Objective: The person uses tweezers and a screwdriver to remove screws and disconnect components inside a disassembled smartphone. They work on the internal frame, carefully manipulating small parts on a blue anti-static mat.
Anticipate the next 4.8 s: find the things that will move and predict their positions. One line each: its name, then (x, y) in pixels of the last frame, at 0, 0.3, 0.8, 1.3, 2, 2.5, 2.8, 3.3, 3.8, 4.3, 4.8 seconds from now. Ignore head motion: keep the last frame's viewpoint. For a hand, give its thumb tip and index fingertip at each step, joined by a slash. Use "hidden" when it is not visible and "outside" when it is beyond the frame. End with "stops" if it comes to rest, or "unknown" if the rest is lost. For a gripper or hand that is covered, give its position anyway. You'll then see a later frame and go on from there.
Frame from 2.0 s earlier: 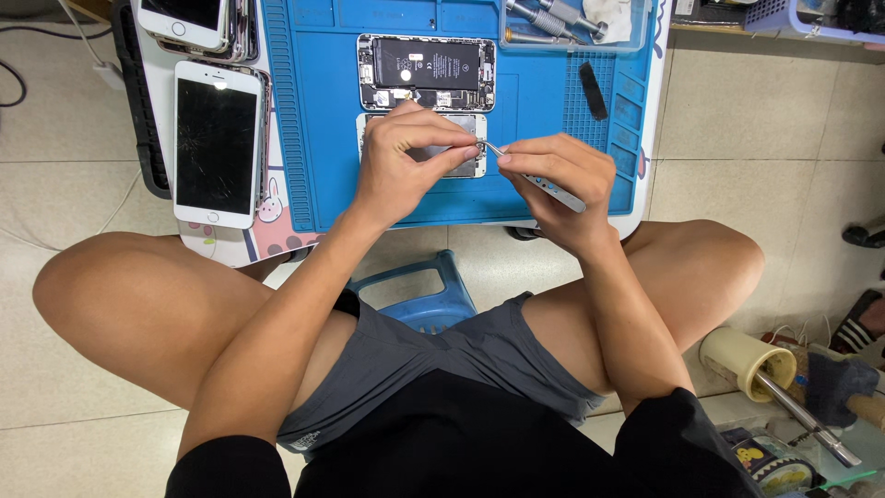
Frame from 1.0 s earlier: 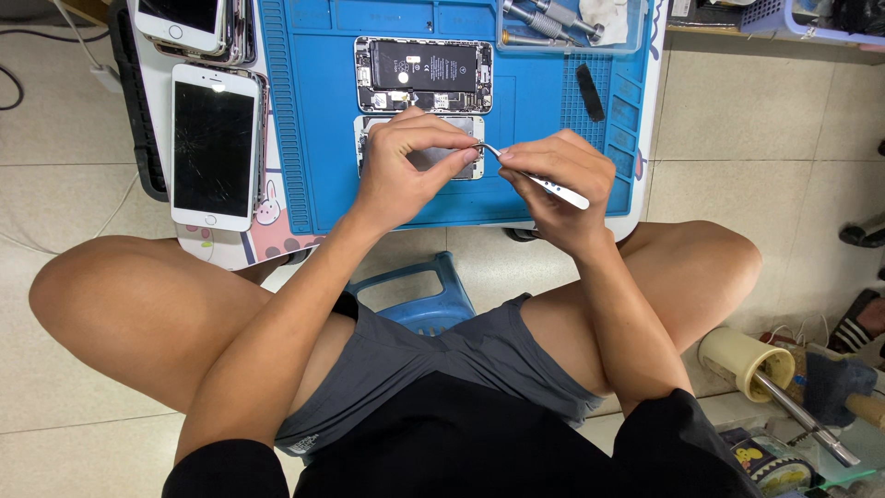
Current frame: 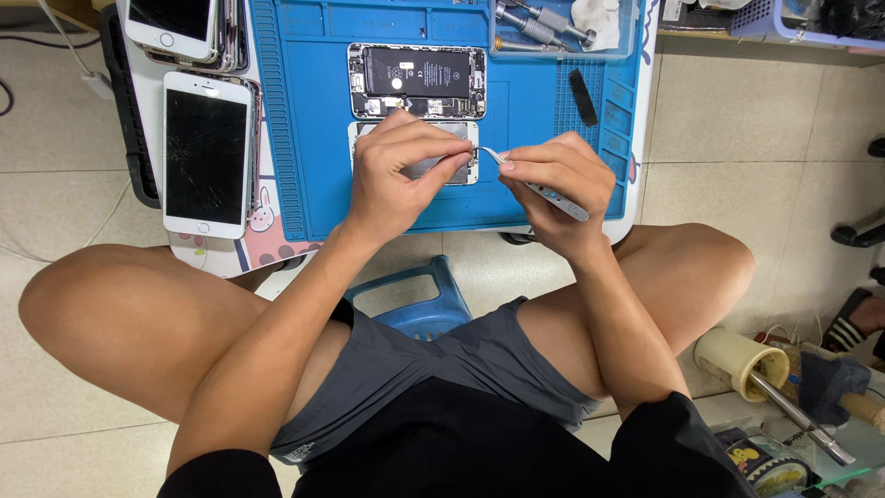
curved metal tweezers: (538, 187) (534, 187) (531, 189) (543, 171) (525, 152) (522, 159) (521, 162) (525, 167) (514, 173) stops
left hand: (467, 149)/(475, 148) (467, 150)/(475, 149) (465, 150)/(475, 152) (461, 169)/(467, 140) (457, 178)/(459, 153) (459, 177)/(461, 151) (460, 176)/(461, 150) (461, 180)/(454, 148) (464, 179)/(454, 147) (465, 178)/(463, 148) (465, 178)/(464, 154)
right hand: (501, 164)/(495, 173) (500, 165)/(494, 174) (498, 166)/(489, 173) (508, 162)/(509, 160) (497, 147)/(493, 141) (495, 151)/(493, 147) (497, 153)/(495, 149) (499, 157)/(499, 153) (488, 158)/(488, 160) stops

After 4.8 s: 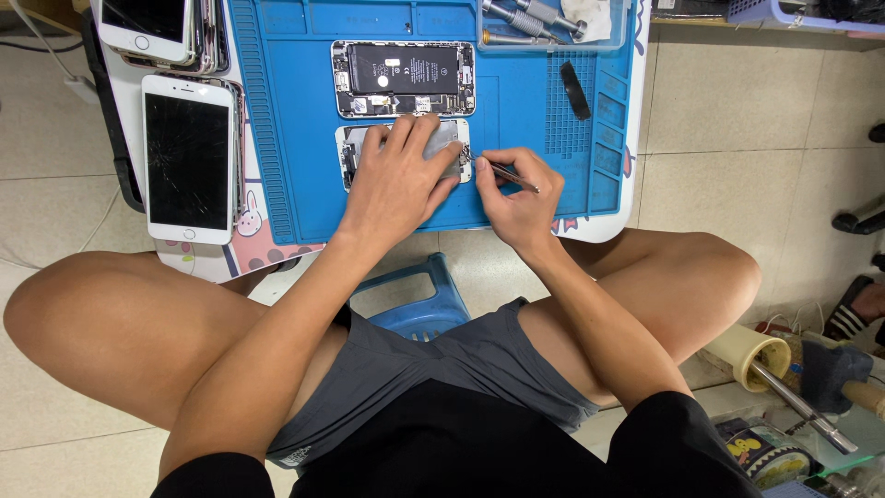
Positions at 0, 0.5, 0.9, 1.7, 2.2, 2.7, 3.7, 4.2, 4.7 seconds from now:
curved metal tweezers: (503, 173) (535, 144) (524, 126) (522, 95) stops
silver precision screwdriver: (548, 14) (548, 14) (548, 14) (551, 15) (574, 42) (524, 93) (504, 122) stops
right hand: (480, 154)/(481, 158) (517, 130)/(518, 129) (512, 121)/(518, 99) (562, 15)/(567, 1) (586, 56)/(587, 46) (522, 97)/(524, 83) (501, 128)/(544, 95) (503, 123)/(542, 93) (495, 129)/(535, 99)

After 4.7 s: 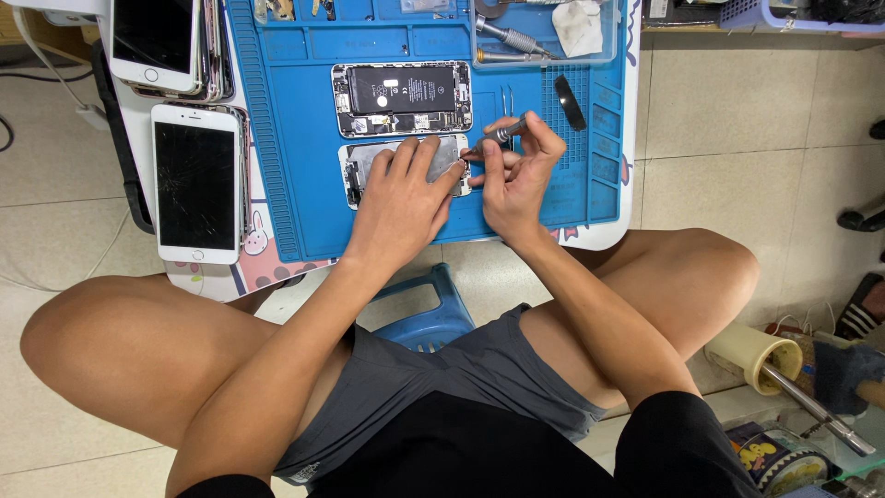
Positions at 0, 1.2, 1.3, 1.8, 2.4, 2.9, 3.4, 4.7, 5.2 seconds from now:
silver precision screwdriver: (498, 138) (481, 144) (480, 144) (484, 140) (501, 136) (539, 127) (536, 138) (545, 149) (544, 106)
left hand: (448, 194)/(459, 170) (448, 194)/(460, 169) (448, 194)/(458, 169) (449, 190)/(459, 166) (461, 175)/(451, 160) (457, 167)/(458, 169) (460, 170)/(458, 168) (440, 185)/(441, 181) (434, 152)/(428, 143)
right hand: (493, 144)/(531, 115) (471, 149)/(490, 130) (473, 147)/(493, 126) (478, 141)/(499, 112) (502, 128)/(534, 96) (536, 123)/(578, 88) (501, 135)/(529, 93) (514, 146)/(507, 155) (525, 95)/(511, 108)

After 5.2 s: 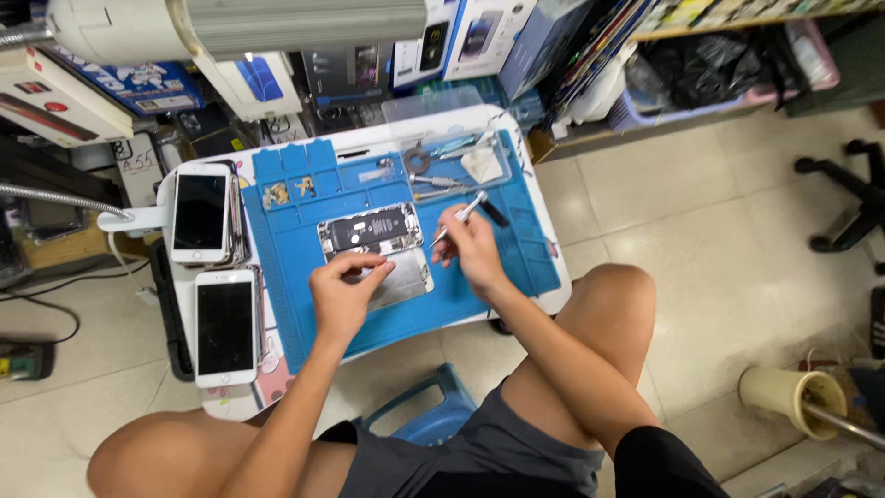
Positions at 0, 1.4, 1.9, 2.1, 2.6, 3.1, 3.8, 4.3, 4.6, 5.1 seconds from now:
silver precision screwdriver: (459, 219) (462, 238) (463, 243) (455, 244) (445, 266) stops
left hand: (390, 266)/(384, 261) (392, 255)/(395, 254) (404, 263)/(402, 264) (400, 263)/(395, 266) (400, 268)/(395, 270) stops
right hand: (446, 214)/(441, 224) (444, 238)/(439, 244) (446, 239)/(441, 243) (436, 244)/(433, 239) (417, 267)/(419, 265) stops

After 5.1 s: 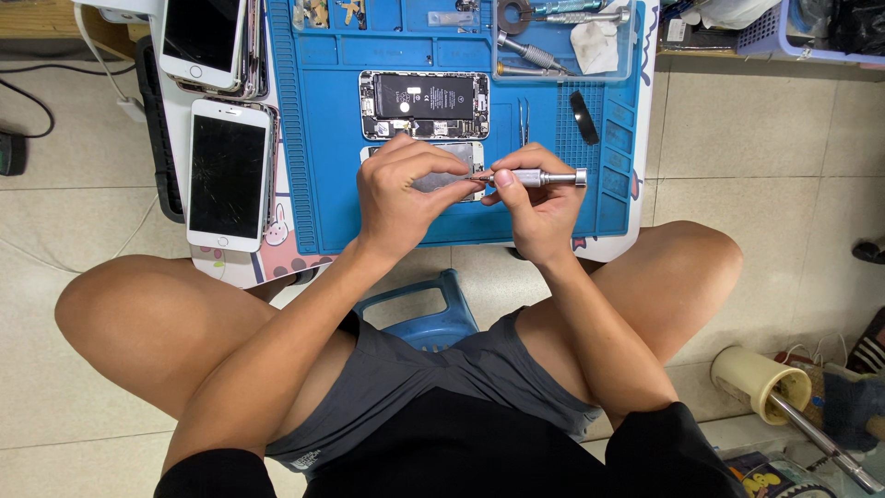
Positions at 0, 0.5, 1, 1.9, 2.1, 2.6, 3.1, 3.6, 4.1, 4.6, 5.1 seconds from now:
silver precision screwdriver: (530, 178) (533, 149) (513, 159) (504, 161) (496, 158) (484, 159) (496, 159) (508, 159) (499, 163) stops
left hand: (476, 174)/(468, 173) (464, 196)/(464, 173) stops
right hand: (499, 170)/(493, 169) (505, 145)/(514, 143) (488, 157)/(496, 154) (481, 160)/(486, 156) (475, 158)/(477, 149) (489, 145)/(489, 140) (507, 146)/(500, 143) (521, 148)/(511, 148) (511, 153)/(501, 153) stops

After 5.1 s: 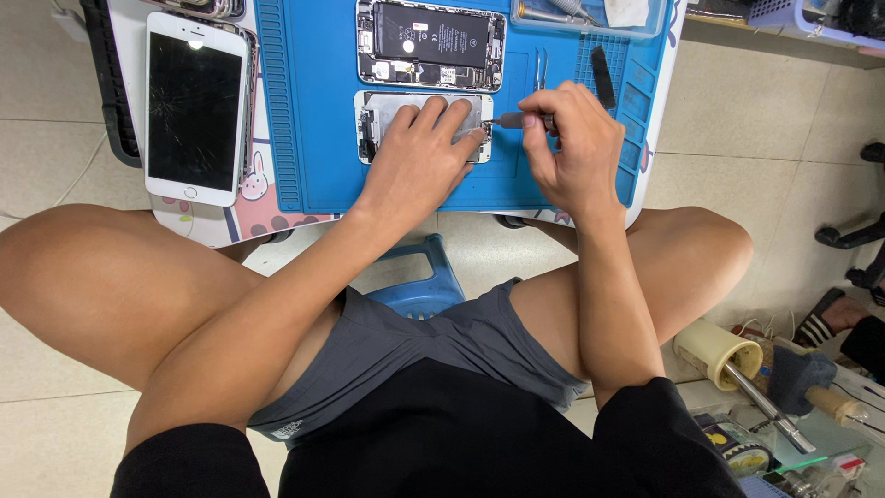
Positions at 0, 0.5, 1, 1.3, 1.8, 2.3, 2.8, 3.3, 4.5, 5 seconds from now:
silver precision screwdriver: (520, 120) (520, 121) (552, 114) (546, 118) (589, 128) (577, 155) (568, 157) stops
left hand: (465, 161)/(475, 130) (466, 163)/(475, 130) (485, 129)/(482, 116) (489, 127)/(487, 122) (496, 128)/(502, 131) (504, 140)/(498, 147) (501, 143)/(496, 145) stops
right hand: (533, 110)/(523, 109) (534, 110)/(524, 109) (589, 95)/(581, 93) (579, 99)/(571, 96) (564, 120)/(554, 115) (549, 147)/(552, 143) (533, 149)/(538, 143) (526, 146)/(535, 142) stops

